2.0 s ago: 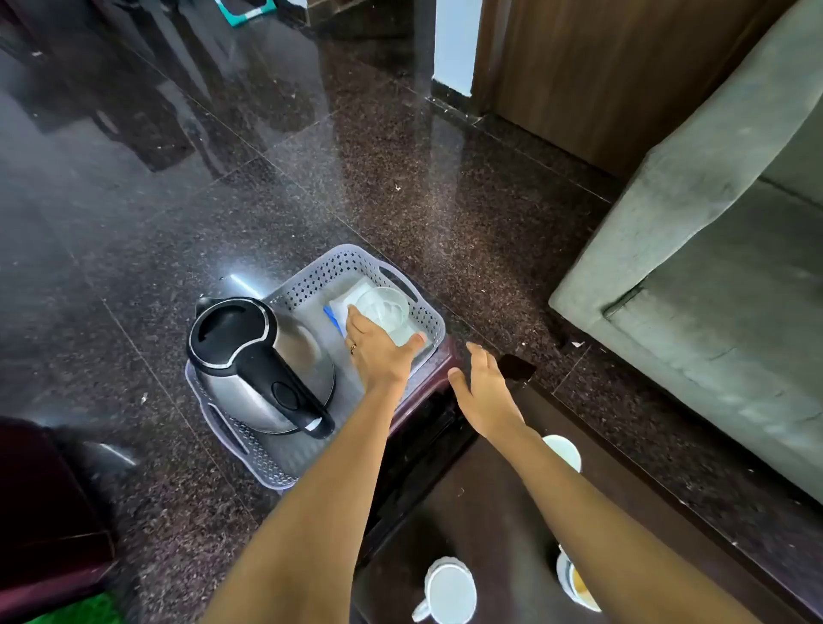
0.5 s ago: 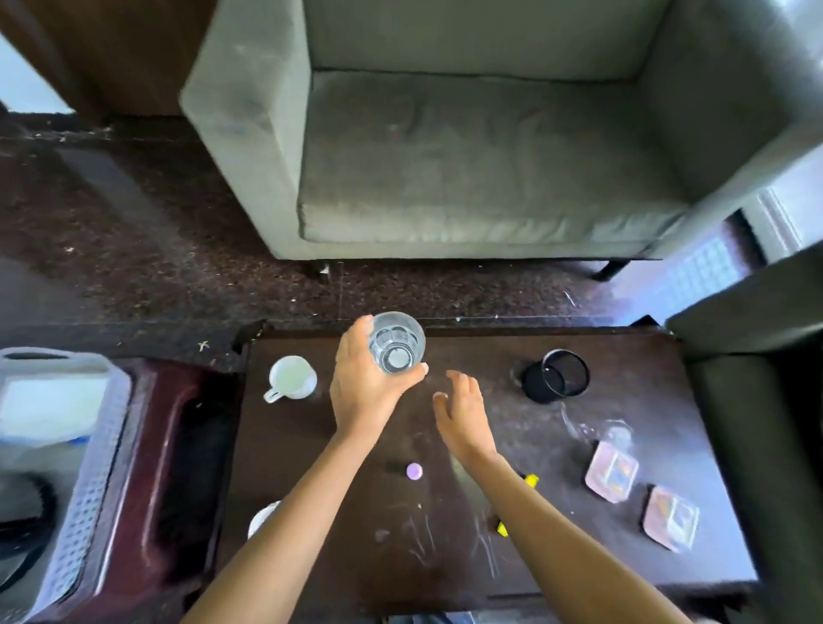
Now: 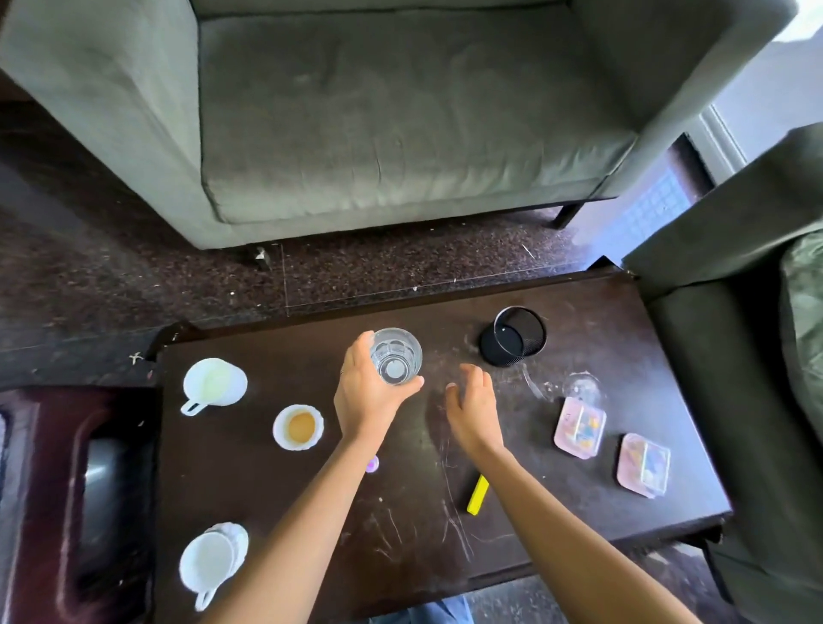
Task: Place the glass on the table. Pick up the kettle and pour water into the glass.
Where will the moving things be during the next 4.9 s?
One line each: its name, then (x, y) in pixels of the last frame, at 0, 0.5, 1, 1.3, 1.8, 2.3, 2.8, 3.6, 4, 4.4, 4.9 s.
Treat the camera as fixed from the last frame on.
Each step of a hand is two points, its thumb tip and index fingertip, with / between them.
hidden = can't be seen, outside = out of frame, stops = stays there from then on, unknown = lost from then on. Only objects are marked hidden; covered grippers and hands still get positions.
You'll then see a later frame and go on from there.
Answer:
steel kettle with black handle: outside outside outside outside outside outside outside (183, 367) (405, 360) (486, 380) (492, 397)
left hand: (423, 377)/(373, 335) (425, 379)/(378, 338) (390, 358)/(323, 324) (167, 362)/(143, 354) outside outside outside outside (252, 453)/(257, 448) (483, 454)/(405, 394) (501, 451)/(442, 409)
right hand: (453, 384)/(460, 368) (455, 382)/(461, 366) (442, 366)/(447, 349) (279, 361)/(283, 337) outside outside outside (83, 378)/(88, 481) (445, 359)/(454, 435) (541, 337)/(552, 411) (494, 326)/(510, 390)

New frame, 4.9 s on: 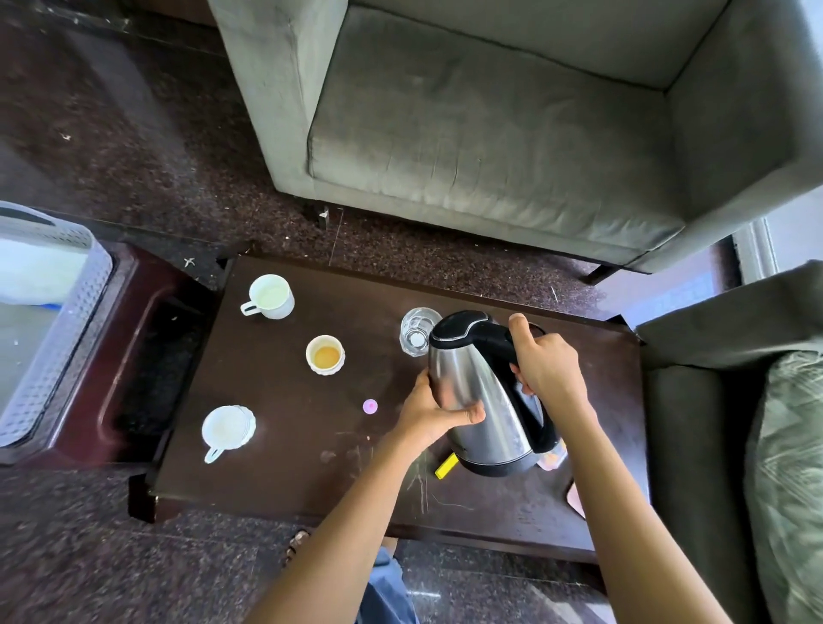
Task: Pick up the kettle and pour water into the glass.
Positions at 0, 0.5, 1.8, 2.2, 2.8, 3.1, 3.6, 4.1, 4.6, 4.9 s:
steel kettle with black handle: (486, 392) (490, 389) (505, 382) (503, 382) (503, 382) (506, 382) (505, 387) (493, 395) (460, 390) (380, 352)
left hand: (490, 412)/(450, 375) (489, 391)/(456, 376) (493, 373)/(473, 378) (491, 368)/(465, 379) (494, 373)/(472, 378) (495, 372)/(472, 380) (496, 384)/(475, 388) (492, 398)/(462, 387) (447, 420)/(425, 367) (294, 380)/(301, 370)
right hand: (520, 315)/(513, 369) (505, 289)/(505, 342) (505, 260)/(520, 297) (503, 259)/(522, 293) (500, 260)/(520, 298) (501, 259)/(522, 298) (505, 265)/(522, 304) (507, 289)/(517, 340) (518, 367)/(496, 425) (458, 367)/(440, 420)

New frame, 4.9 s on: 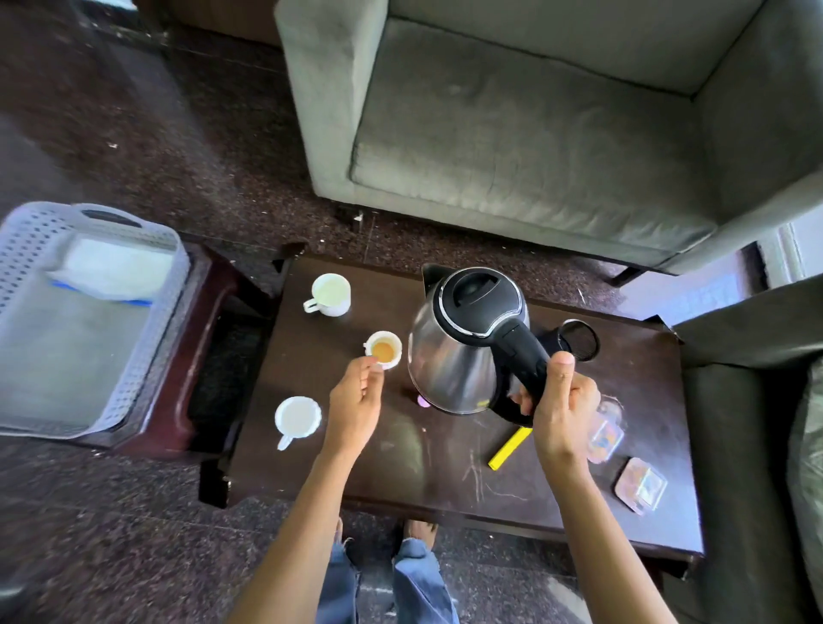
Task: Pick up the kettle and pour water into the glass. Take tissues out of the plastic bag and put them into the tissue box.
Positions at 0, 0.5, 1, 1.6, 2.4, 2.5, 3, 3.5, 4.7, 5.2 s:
steel kettle with black handle: (468, 342) (152, 263) (5, 305) outside (47, 358) stops
clear plastic bag with blue zip: (111, 272) (111, 272) (111, 272) (111, 272) (110, 271) (107, 270) (82, 195) (295, 272) (426, 422) (450, 417)
stack of white tissues: (114, 268) (114, 268) (114, 268) (114, 268) (114, 268) (114, 268) (114, 193) (311, 265) (422, 451) (429, 405)
left hand: (377, 370)/(380, 361) (22, 361)/(32, 348) outside outside (131, 367)/(133, 365) (134, 365)/(135, 363) (138, 316)/(141, 310) (302, 281)/(301, 297) (423, 428)/(434, 431) (456, 433)/(454, 435)
right hand: (560, 352)/(528, 404) (202, 249)/(225, 323) outside/(48, 340) outside/(17, 360) (132, 320)/(153, 309) (129, 319)/(153, 310) (141, 243)/(136, 235) (328, 326)/(323, 316) (431, 435)/(425, 437) (473, 438)/(467, 430)

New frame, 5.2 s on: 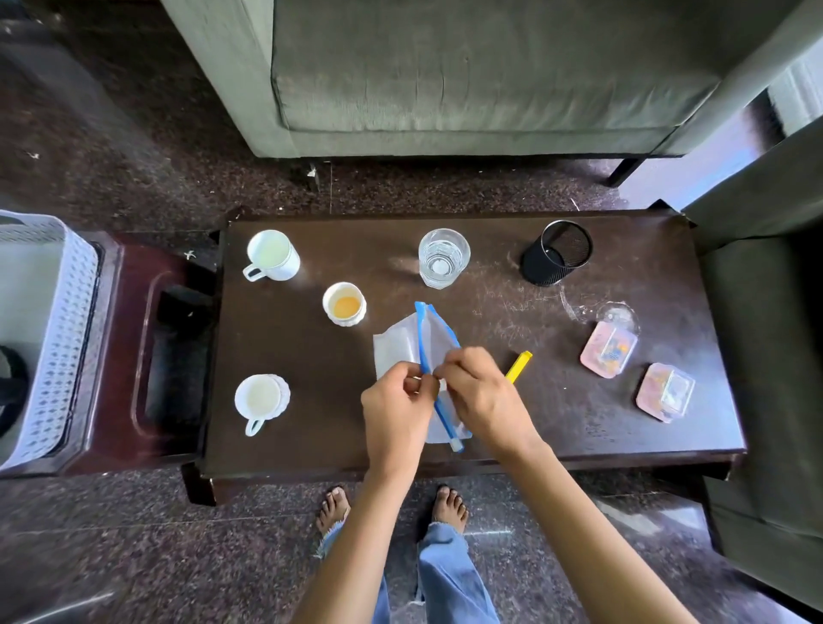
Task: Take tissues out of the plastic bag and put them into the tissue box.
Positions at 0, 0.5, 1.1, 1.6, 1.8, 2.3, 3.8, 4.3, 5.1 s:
clear plastic bag with blue zip: (418, 360) (430, 386) (430, 407) (389, 388) (392, 383) stops
stack of white tissues: (396, 352) (399, 380) (400, 405) (456, 370) (508, 332) (419, 326) (415, 314) (420, 314) (464, 298)
left hand: (428, 377)/(427, 380) (468, 397)/(466, 403) (367, 386)/(373, 386) (313, 380)/(314, 380) (319, 381)/(316, 375) (400, 297)/(416, 307) (376, 280)/(390, 291) (373, 284)/(389, 293) (449, 293)/(466, 298)
right hand: (451, 379)/(444, 371) (457, 381)/(455, 395) (404, 407)/(411, 395) (460, 373)/(460, 363) (508, 338)/(512, 328) (427, 321)/(446, 301) (466, 292)/(446, 303) (453, 313)/(446, 289) (479, 309)/(473, 298)

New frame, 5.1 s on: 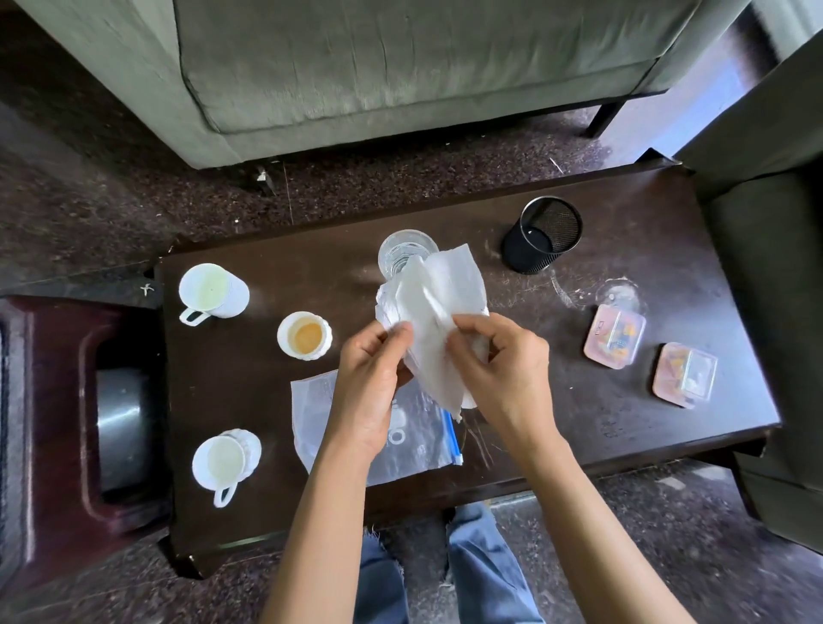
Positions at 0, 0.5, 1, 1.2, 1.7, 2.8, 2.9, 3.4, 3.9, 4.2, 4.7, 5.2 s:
stack of white tissues: (433, 322) (483, 326) (518, 303) (535, 303) (555, 299) (554, 285) (556, 284) (564, 279) (554, 279) (556, 280) (554, 296) (593, 211)
left hand: (412, 324)/(431, 332) (417, 310)/(429, 314) (477, 296)/(495, 291) (489, 294)/(510, 297) (511, 296)/(540, 297) (511, 274)/(532, 277) (516, 273)/(538, 278) (523, 267)/(549, 268) (478, 268)/(496, 263) (492, 249)/(481, 264) (525, 295)/(510, 285) (538, 226)/(541, 225)
right hand: (452, 335)/(444, 323) (530, 306)/(526, 304) (499, 321)/(508, 303) (492, 334)/(523, 300) (531, 312)/(559, 282) (515, 300)/(526, 284) (517, 293)/(530, 280) (541, 278)/(536, 285) (574, 266)/(568, 283) (563, 276)/(552, 266) (566, 319)/(547, 295) (598, 237)/(607, 234)

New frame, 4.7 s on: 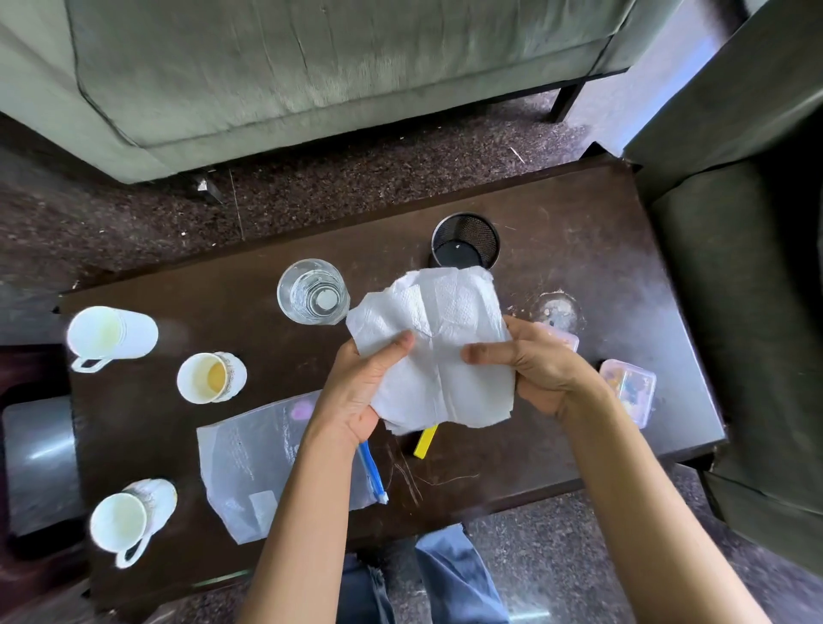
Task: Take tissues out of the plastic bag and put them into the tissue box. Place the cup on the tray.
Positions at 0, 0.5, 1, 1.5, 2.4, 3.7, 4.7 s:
stack of white tissues: (433, 347) (462, 256) (466, 201) (457, 224) (464, 232) (506, 229) (506, 229)
small white cup of tea: (211, 378) (211, 378) (211, 378) (211, 378) (211, 378) (211, 378) outside
left hand: (419, 337)/(411, 321) (428, 260)/(428, 261) (450, 214)/(445, 201) (442, 231)/(432, 239) (461, 248)/(445, 257) (113, 458)/(113, 453) outside
right hand: (459, 366)/(450, 332) (495, 269)/(503, 266) (490, 226)/(495, 222) (479, 240)/(489, 246) (480, 242)/(482, 265) (215, 440)/(217, 402) outside

